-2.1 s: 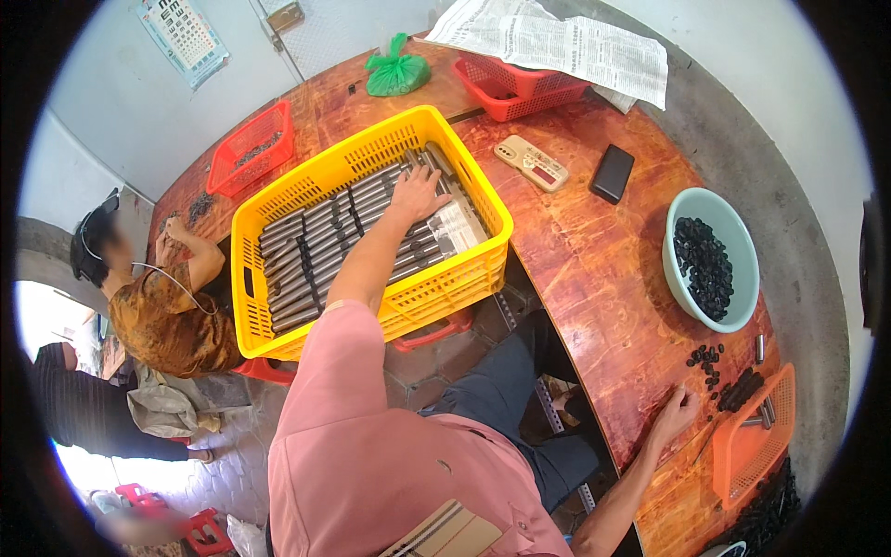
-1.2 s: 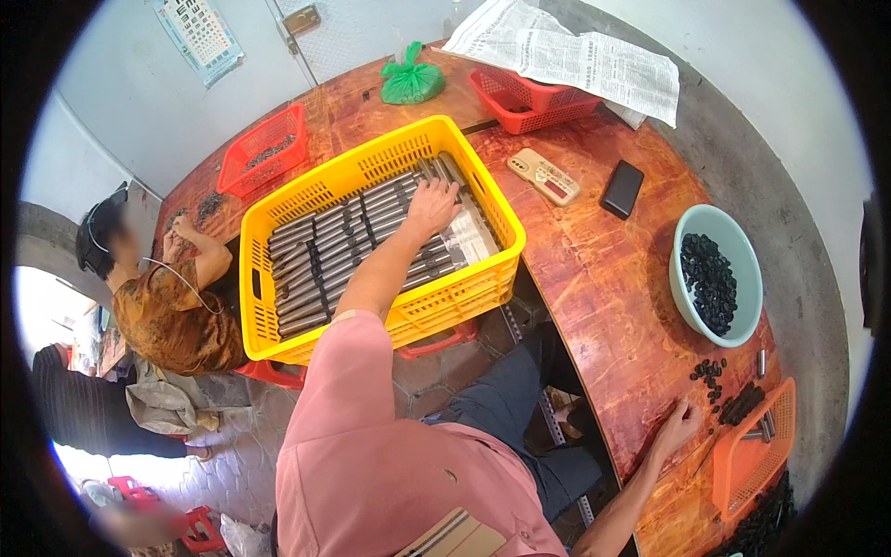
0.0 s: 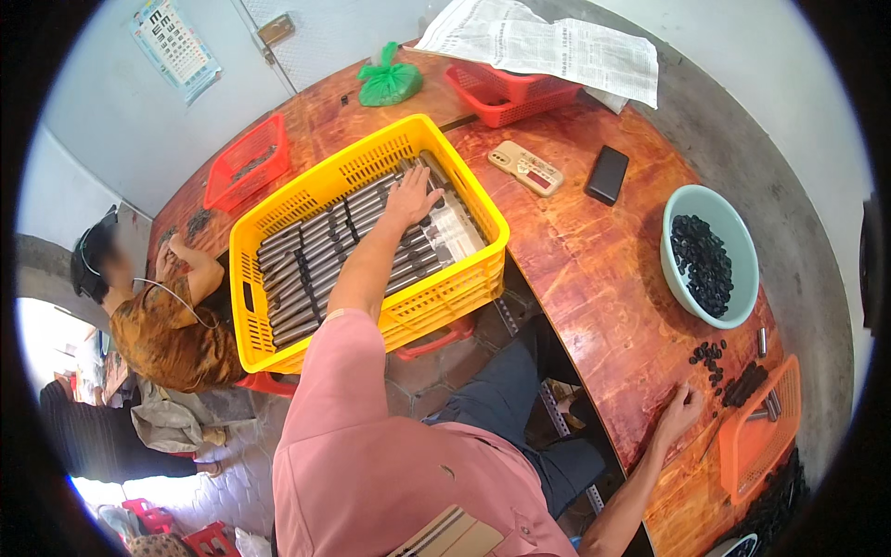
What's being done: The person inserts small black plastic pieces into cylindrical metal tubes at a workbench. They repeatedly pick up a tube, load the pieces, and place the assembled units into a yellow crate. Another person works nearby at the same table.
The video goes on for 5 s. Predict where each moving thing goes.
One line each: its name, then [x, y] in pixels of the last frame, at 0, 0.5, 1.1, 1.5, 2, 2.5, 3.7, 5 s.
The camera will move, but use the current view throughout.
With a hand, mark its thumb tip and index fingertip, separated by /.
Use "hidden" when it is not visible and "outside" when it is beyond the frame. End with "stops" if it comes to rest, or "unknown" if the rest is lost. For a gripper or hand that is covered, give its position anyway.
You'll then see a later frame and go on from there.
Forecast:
silver metal tube with black insert: [757, 415] [757, 415] [757, 415] [757, 415] [764, 424] [771, 433] [646, 438] [658, 394]
left hand: [441, 191]/[424, 170] [441, 194]/[424, 173] [446, 147]/[442, 123] [583, 309]/[598, 280] [610, 353]/[618, 328] [613, 361]/[622, 336] [642, 427]/[646, 426] [660, 384]/[665, 385]
right hand: [689, 383]/[682, 392] [686, 385]/[682, 393] [677, 381]/[677, 384] [713, 399]/[715, 395] [747, 392]/[759, 406] [759, 445]/[762, 429] [688, 415]/[682, 412] [697, 380]/[701, 380]

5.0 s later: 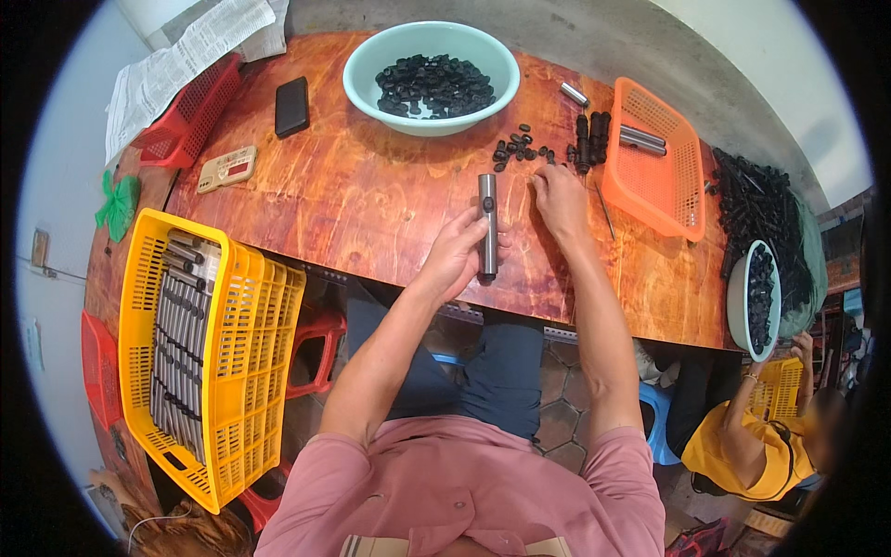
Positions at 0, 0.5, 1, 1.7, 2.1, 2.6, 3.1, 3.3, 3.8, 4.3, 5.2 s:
silver metal tube with black insert: [487, 227] [489, 228] [488, 230] [491, 234] [492, 234] [491, 235] [490, 237] [493, 237] [489, 259] [489, 307] [484, 224]
small black plastic button: hidden [530, 195] [531, 199] [531, 202] [534, 210] [535, 208] [498, 217] [501, 215] hidden hidden hidden
left hand: [484, 216]/[494, 212] [489, 221]/[497, 211] [488, 223]/[496, 214] [490, 223]/[500, 213] [493, 224]/[500, 212] [493, 226]/[500, 214] [494, 224]/[504, 209] [494, 223]/[503, 207] [488, 229]/[511, 246] [504, 275]/[512, 296] [489, 239]/[491, 216]
right hand: [534, 179]/[540, 175] [531, 193]/[535, 185] [536, 205]/[539, 191] [536, 211]/[534, 195] [538, 217]/[536, 198] [537, 214]/[545, 203] [507, 228]/[511, 209] [508, 227]/[510, 212] [517, 223]/[518, 210] [519, 259]/[515, 251] [517, 225]/[512, 214]

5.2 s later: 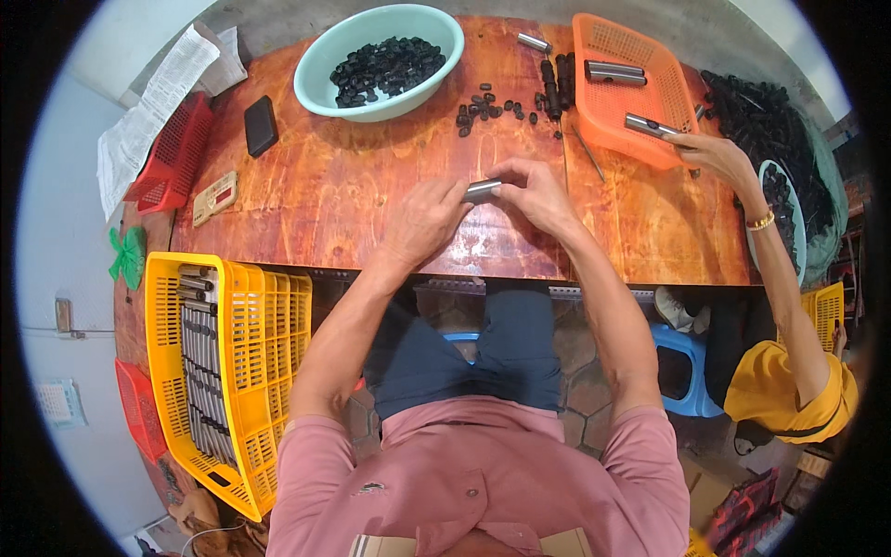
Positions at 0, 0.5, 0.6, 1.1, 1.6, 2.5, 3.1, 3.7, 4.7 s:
silver metal tube with black insert: [464, 194] [470, 200] [469, 201] [469, 207] [471, 210] [452, 189] [201, 317] [244, 293] [249, 294]
left hand: [468, 207]/[465, 183] [470, 216]/[472, 189] [469, 216]/[472, 189] [471, 218]/[468, 195] [469, 222]/[468, 200] [455, 199]/[449, 189] [197, 305]/[198, 300] [240, 290]/[227, 283] [257, 301]/[259, 293]
right hand: [495, 188]/[488, 178] [497, 193]/[496, 186] [487, 172]/[493, 172] [475, 157]/[482, 152] [477, 159]/[481, 155] [515, 140]/[512, 146] [508, 139]/[513, 144] [508, 140]/[516, 142] [502, 142]/[517, 145]

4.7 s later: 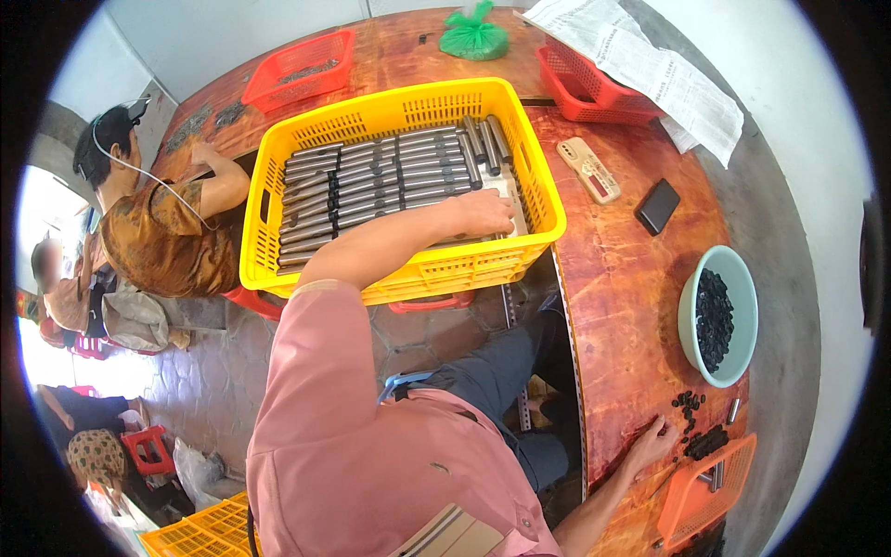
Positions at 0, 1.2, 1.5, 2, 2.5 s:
left hand: [495, 230]/[502, 230] [492, 208]/[488, 190] [480, 219]/[495, 221] [476, 221]/[483, 216] [473, 214]/[480, 210]
right hand: [664, 417]/[661, 425] [663, 416]/[659, 423] [661, 417]/[658, 424] [654, 413]/[652, 421] [722, 466]/[723, 463]

